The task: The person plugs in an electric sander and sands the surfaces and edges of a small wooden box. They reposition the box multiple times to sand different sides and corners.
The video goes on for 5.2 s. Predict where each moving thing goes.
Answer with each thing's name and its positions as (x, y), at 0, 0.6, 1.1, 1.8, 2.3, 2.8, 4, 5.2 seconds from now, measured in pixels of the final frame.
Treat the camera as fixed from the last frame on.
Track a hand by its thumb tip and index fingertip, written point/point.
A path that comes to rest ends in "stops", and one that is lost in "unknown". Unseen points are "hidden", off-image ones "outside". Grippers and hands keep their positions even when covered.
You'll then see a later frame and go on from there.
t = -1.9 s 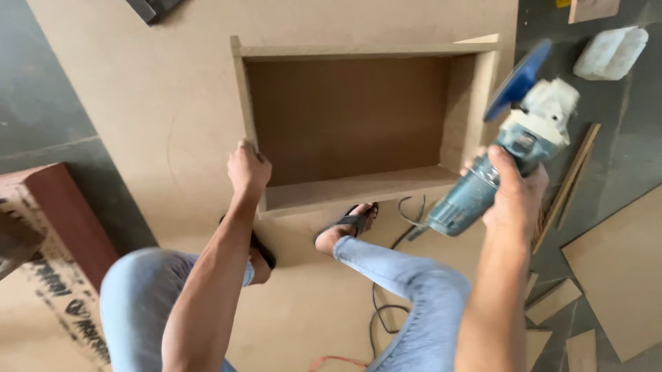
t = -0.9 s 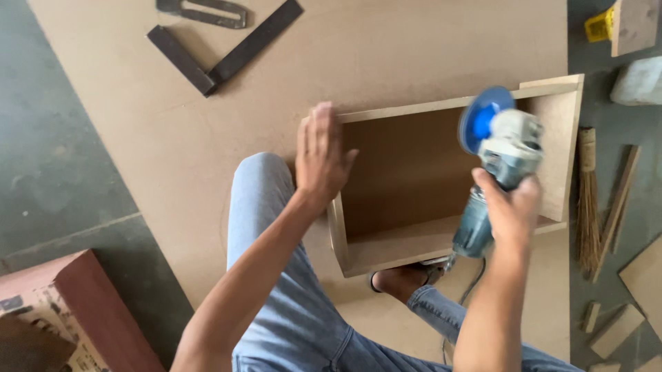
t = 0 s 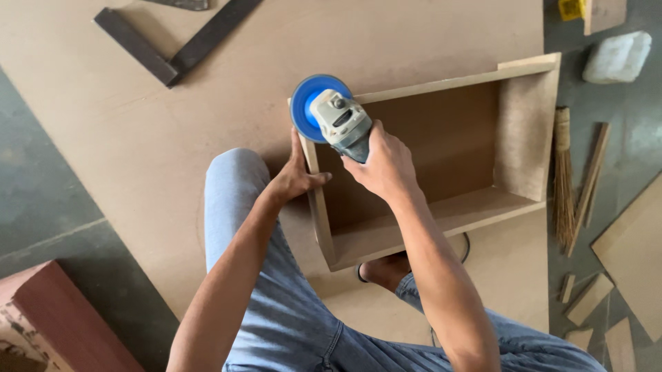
electric sander with blue disc: (343, 126) (446, 126) (341, 103) (426, 111) (412, 114) (324, 99) (408, 102) (329, 102)
open wooden box: (429, 160) (414, 163) (406, 154) (393, 158) (396, 161) (409, 161) (401, 159) (407, 156)
left hand: (327, 178)/(286, 128) (311, 170)/(278, 115) (292, 159)/(261, 102) (291, 149)/(261, 103) (293, 141)/(269, 113) (289, 144)/(269, 120) stops
right hand: (345, 157)/(369, 130) (427, 142)/(457, 130) (339, 136)/(366, 109) (410, 134)/(441, 121) (398, 143)/(428, 123) (326, 133)/(350, 110) (400, 133)/(426, 118) (334, 134)/(358, 111)

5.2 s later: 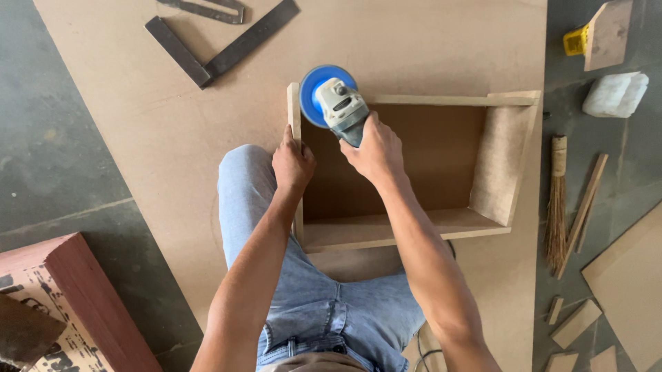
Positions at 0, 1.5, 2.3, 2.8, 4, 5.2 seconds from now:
electric sander with blue disc: (343, 114) (477, 135) (471, 133) (486, 135) (554, 141) (536, 140)
open wooden box: (409, 167) (397, 169) (393, 167) (406, 162) (422, 155) (423, 159)
left hand: (302, 147)/(287, 126) (300, 142)/(295, 129) (297, 143)/(288, 137) (337, 138)/(335, 100) (417, 120)/(440, 94) (416, 120)/(439, 94)
right hand: (345, 142)/(368, 124) (459, 150)/(482, 144) (458, 157)/(484, 143) (471, 156)/(491, 149) (535, 154)/(555, 147) (522, 156)/(541, 145)

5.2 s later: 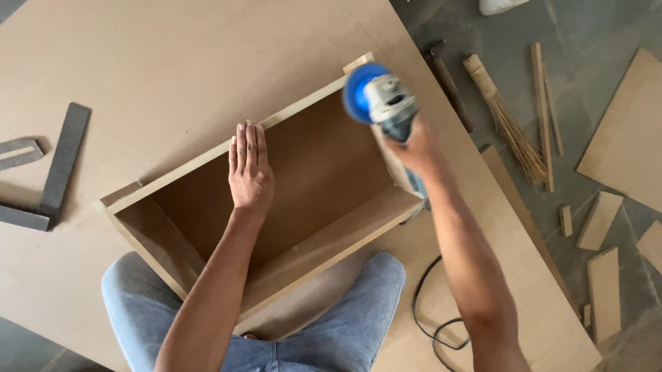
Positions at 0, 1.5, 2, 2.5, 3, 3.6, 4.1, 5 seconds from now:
electric sander with blue disc: (391, 112) (344, 127) (423, 87) (418, 96) (425, 100) (273, 187) (161, 206) (243, 166)
left hand: (253, 159)/(254, 126) (253, 161)/(255, 127) (256, 162)/(257, 128) (255, 160)/(256, 127) (254, 156)/(256, 124) (170, 232)/(119, 214) (184, 248)/(153, 223) (173, 255)/(128, 220)
right hand: (383, 137)/(402, 113) (354, 155)/(368, 121) (410, 114)/(432, 92) (407, 123)/(427, 94) (412, 122)/(434, 102) (260, 211)/(269, 190) (173, 236)/(189, 207) (246, 195)/(266, 171)

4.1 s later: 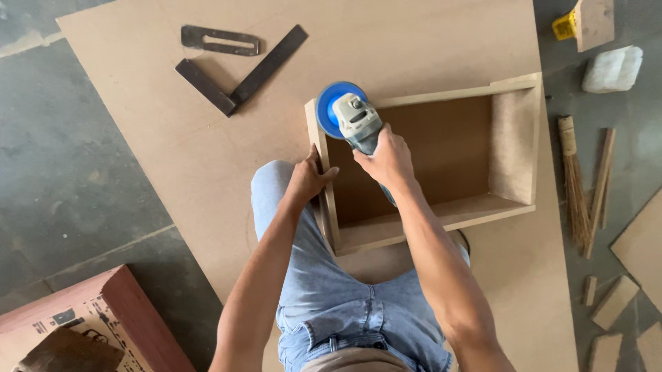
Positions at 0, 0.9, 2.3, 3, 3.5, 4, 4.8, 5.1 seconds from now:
electric sander with blue disc: (358, 124) (427, 119) (348, 124) (476, 119) (509, 121) (487, 120) (547, 113) (553, 141)
open wooden box: (424, 160) (417, 163) (426, 160) (406, 164) (421, 157) (426, 152) (432, 153) (424, 153)
left hand: (334, 172)/(307, 145) (329, 173)/(306, 130) (333, 171)/(309, 128) (323, 174)/(305, 137) (347, 151)/(330, 110) (403, 133)/(411, 95) (410, 119)/(424, 93) (405, 120)/(422, 94)
right hand: (356, 152)/(378, 133) (418, 143)/(441, 130) (349, 151)/(368, 133) (465, 141)/(487, 124) (495, 138)/(514, 124) (481, 146)/(502, 129) (535, 123)/(547, 116) (538, 150)/(552, 143)

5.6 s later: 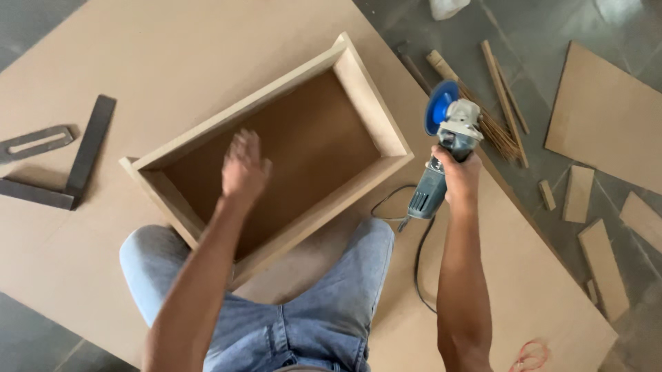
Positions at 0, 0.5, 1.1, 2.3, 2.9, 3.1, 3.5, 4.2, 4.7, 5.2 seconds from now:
electric sander with blue disc: (451, 143) (453, 222) (491, 242) (377, 241) (303, 235) (294, 227) (292, 228) (294, 229) (357, 205) (341, 216)
open wooden box: (269, 160) (255, 163) (268, 139) (238, 109) (278, 155) stops
left hand: (267, 161)/(251, 134) (333, 222)/(316, 213) (289, 193)/(289, 192) (229, 178)/(188, 152) (232, 256)/(231, 221) (240, 271)/(244, 230) (241, 270)/(245, 228) (243, 264)/(244, 226) (242, 259)/(239, 224) (260, 254)/(257, 226)
right hand: (436, 149)/(445, 144) (445, 219)/(446, 215) (487, 237)/(483, 230) (362, 244)/(366, 232) (301, 257)/(314, 234) (298, 249)/(313, 230) (299, 251)/(314, 231) (302, 252)/(315, 230) (356, 226)/(371, 208) (345, 239)/(353, 219)

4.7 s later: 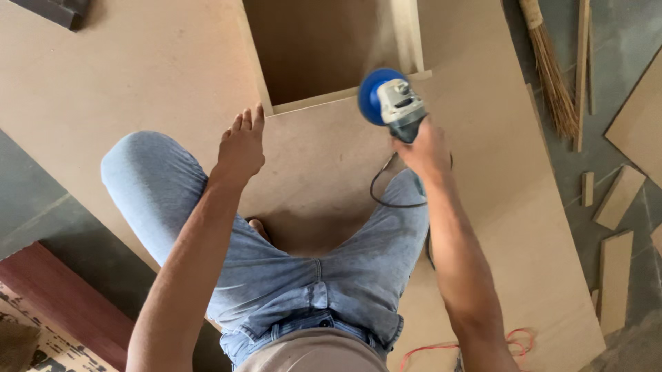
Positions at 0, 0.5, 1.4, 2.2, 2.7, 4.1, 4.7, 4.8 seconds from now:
electric sander with blue disc: (400, 112) (380, 117) (420, 112) (482, 117) (427, 79) outside outside outside
open wooden box: (331, 36) (331, 36) (331, 36) (331, 36) (300, 15) (306, 42) stops
left hand: (252, 147)/(258, 106) (277, 139)/(281, 102) (280, 138)/(278, 105) (269, 104)/(250, 61) (275, 152)/(242, 111) outside outside outside
right hand: (393, 136)/(416, 120) (377, 145)/(393, 126) (413, 142)/(430, 128) (465, 125)/(475, 127) (407, 86)/(416, 77) outside outside outside

